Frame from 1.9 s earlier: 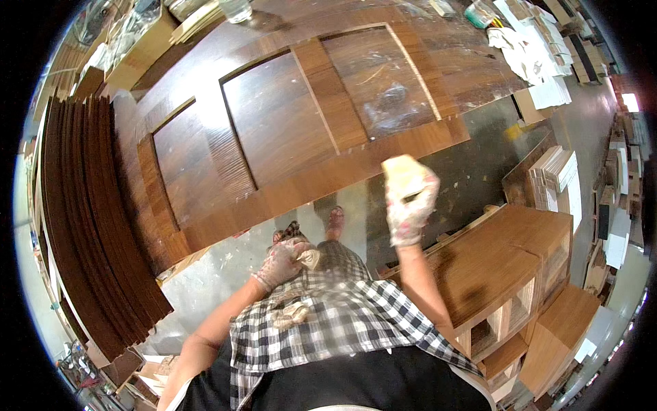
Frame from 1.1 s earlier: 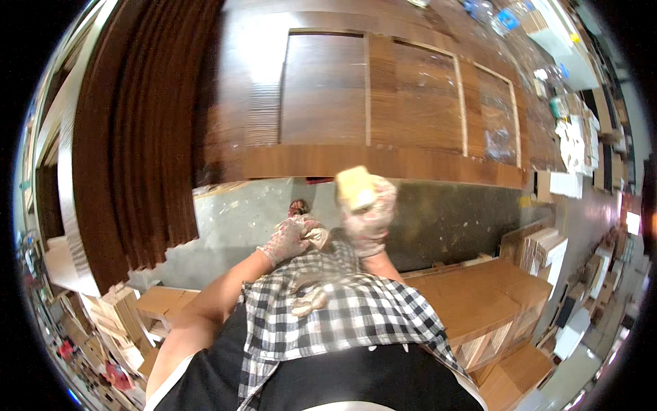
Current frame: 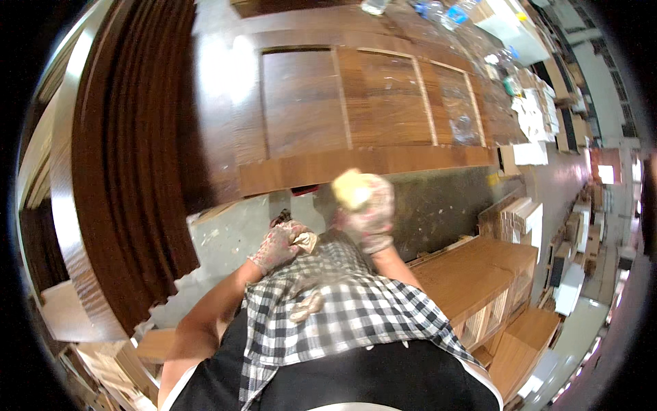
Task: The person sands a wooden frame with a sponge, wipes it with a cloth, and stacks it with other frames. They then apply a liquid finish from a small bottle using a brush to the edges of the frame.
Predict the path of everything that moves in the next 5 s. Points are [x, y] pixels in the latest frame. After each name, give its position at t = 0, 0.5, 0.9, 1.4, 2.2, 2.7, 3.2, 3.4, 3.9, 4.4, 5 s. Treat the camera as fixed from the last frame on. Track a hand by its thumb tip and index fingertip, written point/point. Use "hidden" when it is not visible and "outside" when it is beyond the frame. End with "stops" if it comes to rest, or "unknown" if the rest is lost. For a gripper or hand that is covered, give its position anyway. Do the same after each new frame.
yellow sanding sponge: [351, 189] [483, 173] [482, 118] [481, 116] [479, 123] [499, 125] [511, 165] [482, 153] [469, 161] stops
beige wiping cloth: [305, 241] [409, 216] [452, 173] [460, 174] [337, 198] [180, 163] [485, 131] [477, 125] [453, 110] [452, 101] [452, 75]
brown wooden frame with three openings: [386, 100] [386, 100] [386, 100] [386, 100] [386, 100] [388, 99] [375, 87] stops
left hand: [302, 245]/[308, 233] [400, 220]/[413, 207] [454, 179]/[465, 162] [467, 180]/[476, 165] [340, 199]/[342, 175] [188, 161]/[169, 144] [480, 128]/[483, 107] [479, 133]/[484, 124] [454, 117]/[469, 102] [456, 103]/[462, 87] [458, 75]/[457, 62]
right hand: [343, 200]/[362, 181] [478, 177]/[490, 175] [488, 122]/[483, 113] [486, 119]/[476, 112] [482, 126]/[477, 120] [501, 125]/[497, 122] [511, 166]/[501, 157] [485, 159]/[482, 150] [466, 169]/[473, 161] [464, 167]/[475, 159] [458, 168]/[481, 155]

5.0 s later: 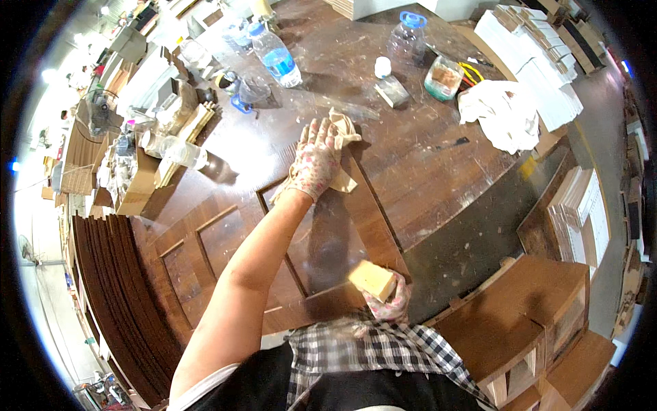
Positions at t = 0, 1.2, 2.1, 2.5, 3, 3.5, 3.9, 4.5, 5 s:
yellow sanding sponge: [372, 279] [328, 174] [331, 170] [346, 154] [174, 306] [188, 339] [184, 333] [149, 220] [182, 337]
beige wiping cloth: [328, 154] [349, 246] [315, 294] [238, 327] [193, 349] [219, 360] [211, 343] [201, 336] [226, 344]
left hand: [337, 146]/[331, 124] [394, 245]/[393, 215] [340, 318]/[353, 302] [253, 335]/[237, 320] [197, 352]/[188, 349] [218, 360]/[216, 356] [216, 348]/[206, 337] [200, 333]/[198, 331] [232, 351]/[222, 337]
right hand: [359, 294]/[393, 265] [328, 186]/[331, 166] [331, 181]/[335, 157] [349, 164]/[348, 150] [178, 315]/[165, 295] [192, 339]/[180, 331] [188, 335]/[176, 325] [153, 226]/[148, 215] [185, 345]/[180, 329]

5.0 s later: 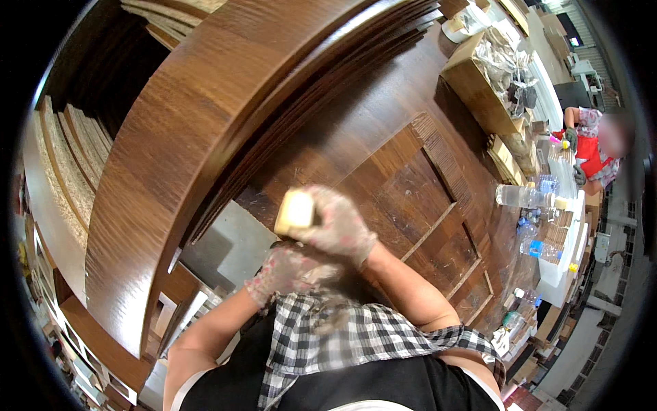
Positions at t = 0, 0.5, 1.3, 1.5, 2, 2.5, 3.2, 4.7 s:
yellow sanding sponge: [295, 212] [454, 154] [453, 155] [455, 154] [475, 192] [440, 140] [494, 227] [477, 207]
beige wiping cloth: [313, 271] [323, 199] [294, 229] [262, 269] [331, 210] [322, 210] [323, 205] [312, 199]
left hand: [312, 286]/[319, 260] [351, 177]/[339, 170] [312, 210]/[311, 200] [251, 249]/[245, 246] [365, 208]/[359, 203] [359, 212]/[352, 206] [336, 191]/[331, 187] [322, 187]/[326, 176]
right hand: [289, 229]/[302, 194] [452, 154]/[462, 156] [450, 155]/[463, 157] [452, 154]/[462, 156] [471, 191]/[483, 187] [431, 142]/[450, 137] [489, 229]/[503, 226] [472, 213]/[489, 206]

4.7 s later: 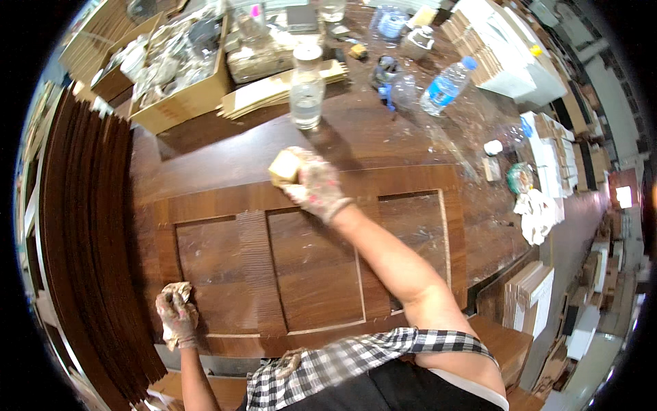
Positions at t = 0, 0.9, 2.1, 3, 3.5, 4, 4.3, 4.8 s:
yellow sanding sponge: [285, 167] [532, 176] stops
beige wiping cloth: [179, 310] [166, 296] [402, 173] [243, 165] [177, 192] [179, 330] [236, 307] [240, 337]
brown wooden frame with three openings: [315, 267] [315, 267] [315, 267] [315, 267] [315, 267] [315, 267] [315, 267] [313, 299]
left hand: [178, 297]/[172, 291] [155, 277]/[159, 278] [446, 184]/[450, 176] [255, 170]/[252, 152] [169, 204]/[160, 186] [176, 343]/[167, 336] [256, 344]/[235, 322] [244, 364]/[240, 345]
right hand: [281, 183]/[291, 151] [527, 176]/[541, 175] [446, 240]/[464, 221] [457, 235]/[470, 219] [464, 224]/[472, 213] [467, 215]/[473, 205] [442, 228]/[447, 213] [393, 336]/[364, 334]

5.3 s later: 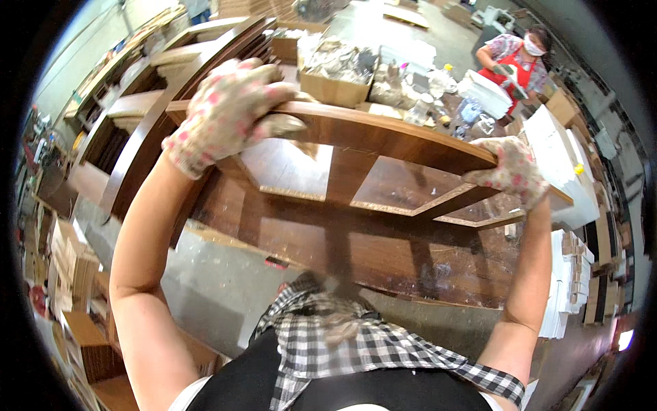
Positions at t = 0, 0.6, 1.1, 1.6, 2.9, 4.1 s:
beige wiping cloth: [287, 118] [375, 104] [433, 110] [381, 90] [515, 268] hidden
brown wooden frame with three openings: [406, 185] [400, 168] [407, 170] [384, 166] [401, 178] [117, 170]
left hand: [286, 122]/[289, 89] [439, 136]/[461, 85] [319, 73]/[314, 33] [201, 83]/[199, 81] [173, 188]/[175, 174] [66, 302]/[69, 296]
right hand: [469, 181]/[474, 147] [457, 139]/[463, 97] [443, 104]/[452, 89] [420, 99]/[431, 102] [491, 210]/[487, 207] [204, 33]/[215, 31]

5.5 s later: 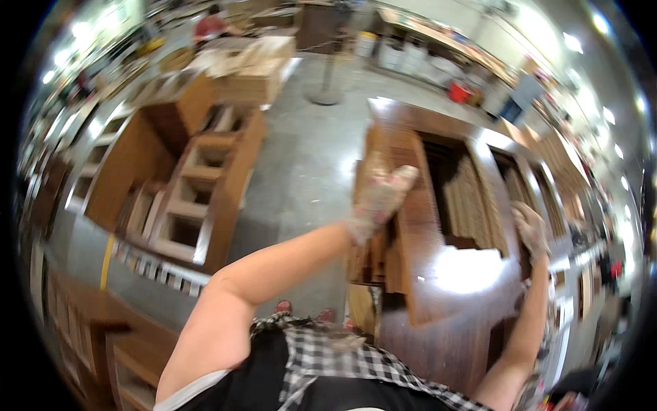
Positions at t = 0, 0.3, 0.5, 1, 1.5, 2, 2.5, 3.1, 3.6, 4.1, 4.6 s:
brown wooden frame with three openings: [508, 185] [518, 201] [513, 200] [466, 219] [456, 237] [445, 235] [427, 267] [404, 392] outside outside outside
bundle of brown wooden frames: [505, 195] [505, 195] [504, 207] [454, 227] [441, 244] [427, 241] [412, 269] [394, 380] outside outside outside
left hand: [408, 163]/[404, 154] [420, 173]/[417, 164] [407, 176]/[400, 163] [310, 146]/[319, 147] [243, 116]/[257, 124] [271, 102]/[285, 114] [277, 90]/[292, 98] [257, 133]/[274, 133] [440, 290]/[440, 282] [501, 350]/[510, 317] [465, 308]/[475, 290]
right hand: [522, 215]/[521, 207] [518, 218]/[513, 207] [501, 216]/[509, 206] [455, 213]/[468, 215] [562, 286]/[560, 283] [553, 285]/[550, 281] [527, 363]/[529, 350] outside outside unknown

